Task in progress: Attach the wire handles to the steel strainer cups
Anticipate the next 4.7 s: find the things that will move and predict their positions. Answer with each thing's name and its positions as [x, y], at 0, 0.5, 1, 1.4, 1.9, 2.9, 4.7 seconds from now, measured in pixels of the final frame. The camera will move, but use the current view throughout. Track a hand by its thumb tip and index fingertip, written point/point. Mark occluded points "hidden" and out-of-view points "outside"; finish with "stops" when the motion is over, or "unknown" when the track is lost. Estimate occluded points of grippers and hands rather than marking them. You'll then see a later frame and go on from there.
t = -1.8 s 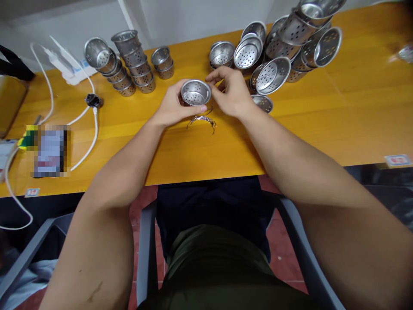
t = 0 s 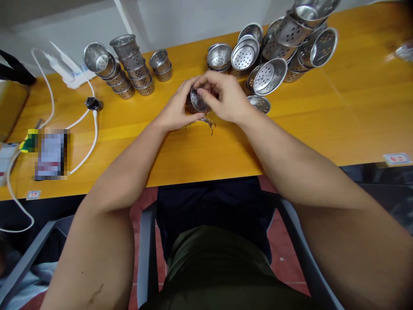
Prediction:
perforated steel strainer cup: [198, 99] [200, 100] [192, 94] [184, 88] [175, 83] [160, 64] [163, 66]
perforated steel strainer cup: [259, 105] [259, 105] [259, 105] [259, 105] [259, 105] [259, 105] [237, 107]
curved wire handle: hidden [202, 96] [208, 90] [205, 102] [195, 109] [193, 110] [200, 110]
left hand: [204, 120]/[202, 85] [207, 117]/[204, 89] [202, 112]/[195, 88] [195, 94]/[183, 81] [187, 90]/[171, 77] [173, 68]/[151, 58] [205, 105]/[203, 91]
right hand: [187, 93]/[194, 94] [192, 93]/[198, 94] [192, 83]/[198, 81] [188, 94]/[201, 96] [192, 112]/[198, 111] [191, 113]/[197, 112] [226, 123]/[238, 117]

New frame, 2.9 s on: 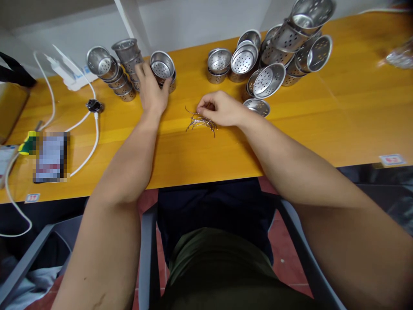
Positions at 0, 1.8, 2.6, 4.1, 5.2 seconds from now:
perforated steel strainer cup: [257, 108] [238, 110] [204, 92] [165, 61] [164, 58]
curved wire handle: hidden hidden [202, 90] [196, 110] [196, 116]
left hand: [175, 71]/[153, 62] [206, 107]/[204, 94] [213, 107]/[208, 73] [168, 90]/[150, 51] [161, 83]/[154, 51]
right hand: [192, 115]/[198, 114] [226, 125]/[239, 119] [197, 85]/[201, 85] [188, 114]/[200, 113] [194, 122]/[199, 119]

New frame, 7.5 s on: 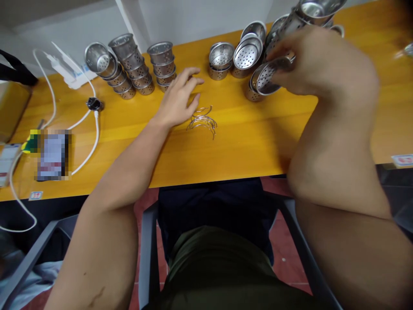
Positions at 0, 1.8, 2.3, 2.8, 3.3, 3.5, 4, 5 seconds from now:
perforated steel strainer cup: [271, 76] [207, 89] [206, 89] [193, 75] [178, 59] [154, 22] [162, 35] [158, 36]
curved wire handle: hidden hidden [211, 86] [215, 77] [213, 87] [201, 114] [202, 114] hidden
left hand: [199, 102]/[205, 86] [208, 110]/[207, 77] [205, 110]/[206, 79] [201, 95]/[192, 60] [188, 77]/[172, 43] [141, 49]/outside [193, 75]/[190, 55] [195, 110]/[193, 91]
right hand: [264, 74]/[258, 68] [200, 79]/[209, 81] [199, 83]/[209, 83] [206, 67]/[205, 73] [199, 85]/[205, 88] [196, 115]/[200, 113] [198, 118]/[200, 115] [203, 91]/[210, 70]

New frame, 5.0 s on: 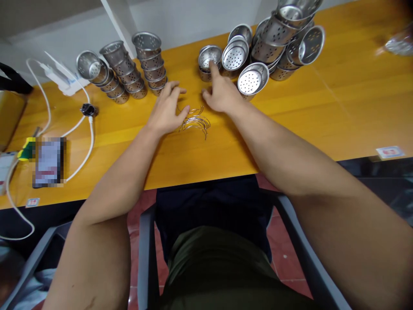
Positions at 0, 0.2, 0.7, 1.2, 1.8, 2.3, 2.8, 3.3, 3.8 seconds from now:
perforated steel strainer cup: [210, 59] [209, 61] [199, 66] [184, 87] [190, 95] [192, 97] [70, 43] [78, 61] hidden
perforated steel strainer cup: [206, 71] [204, 75] [198, 85] [194, 85] stops
curved wire handle: hidden hidden hidden hidden [191, 92] [200, 88] [201, 101] stops
left hand: [188, 112]/[185, 94] [185, 106]/[181, 91] [186, 102]/[181, 84] [193, 106]/[186, 69] [199, 112]/[194, 81] [198, 113]/[193, 88] [159, 55]/[129, 37] [125, 57]/[86, 35] unknown
right hand: [195, 93]/[200, 73] [196, 91]/[203, 75] [195, 81]/[194, 75] [178, 96]/[185, 80] [182, 94]/[183, 83] [188, 79]/[197, 77] [184, 87]/[195, 89] [185, 91]/[198, 91] [184, 92]/[199, 91]

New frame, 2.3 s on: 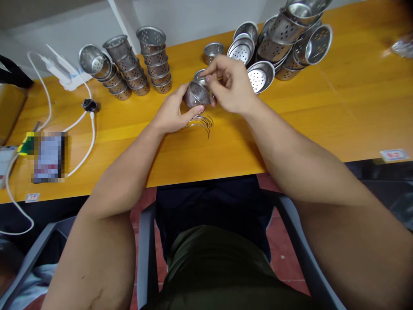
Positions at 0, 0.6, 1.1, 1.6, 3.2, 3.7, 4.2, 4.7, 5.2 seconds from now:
perforated steel strainer cup: [197, 95] [76, 34] [83, 54] hidden [87, 54] [85, 52] [84, 49] stops
perforated steel strainer cup: [201, 77] [201, 77] [201, 77] [201, 77] [201, 77] [201, 77] [201, 88] [177, 92] [191, 100]
curved wire handle: [205, 86] [205, 99] [207, 99] [207, 99] [205, 101] hidden hidden hidden hidden
left hand: [202, 111]/[197, 86] [164, 50]/[135, 32] [130, 53]/[91, 28] unknown
right hand: [193, 76]/[202, 75] [189, 84]/[199, 86] [190, 88]/[203, 89] [188, 90]/[203, 89] [190, 95]/[202, 95] [197, 104]/[198, 91] [201, 98]/[208, 95] [184, 111]/[191, 100] [188, 96]/[192, 87]

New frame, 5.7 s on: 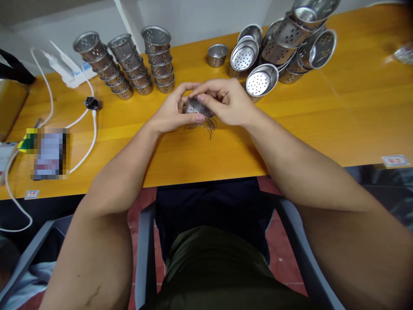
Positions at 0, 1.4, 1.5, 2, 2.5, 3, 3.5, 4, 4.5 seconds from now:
perforated steel strainer cup: [197, 108] [107, 17] [110, 20] [120, 32] [122, 35] [119, 34] [114, 31] stops
perforated steel strainer cup: [261, 81] [261, 81] [261, 81] [261, 81] [261, 81] [254, 74] [234, 88] [191, 87] [189, 92]
perforated steel strainer cup: [254, 96] [254, 96] [254, 96] [254, 96] [254, 96] [241, 96] [231, 95] [191, 101] hidden
left hand: [203, 118]/[199, 90] [134, 40]/[108, 12] [172, 68]/[144, 16] [150, 65]/[125, 1] [147, 60]/[126, 14] [212, 90]/[209, 36] [195, 110]/[196, 94] [198, 109]/[181, 64] [197, 110]/[188, 77]
right hand: [184, 98]/[191, 101] [190, 106]/[200, 107] [189, 107]/[199, 108] [192, 107]/[198, 110] [194, 113]/[195, 112] [226, 66]/[229, 61] [218, 94]/[219, 93] [190, 105]/[188, 99] [184, 115]/[175, 92]

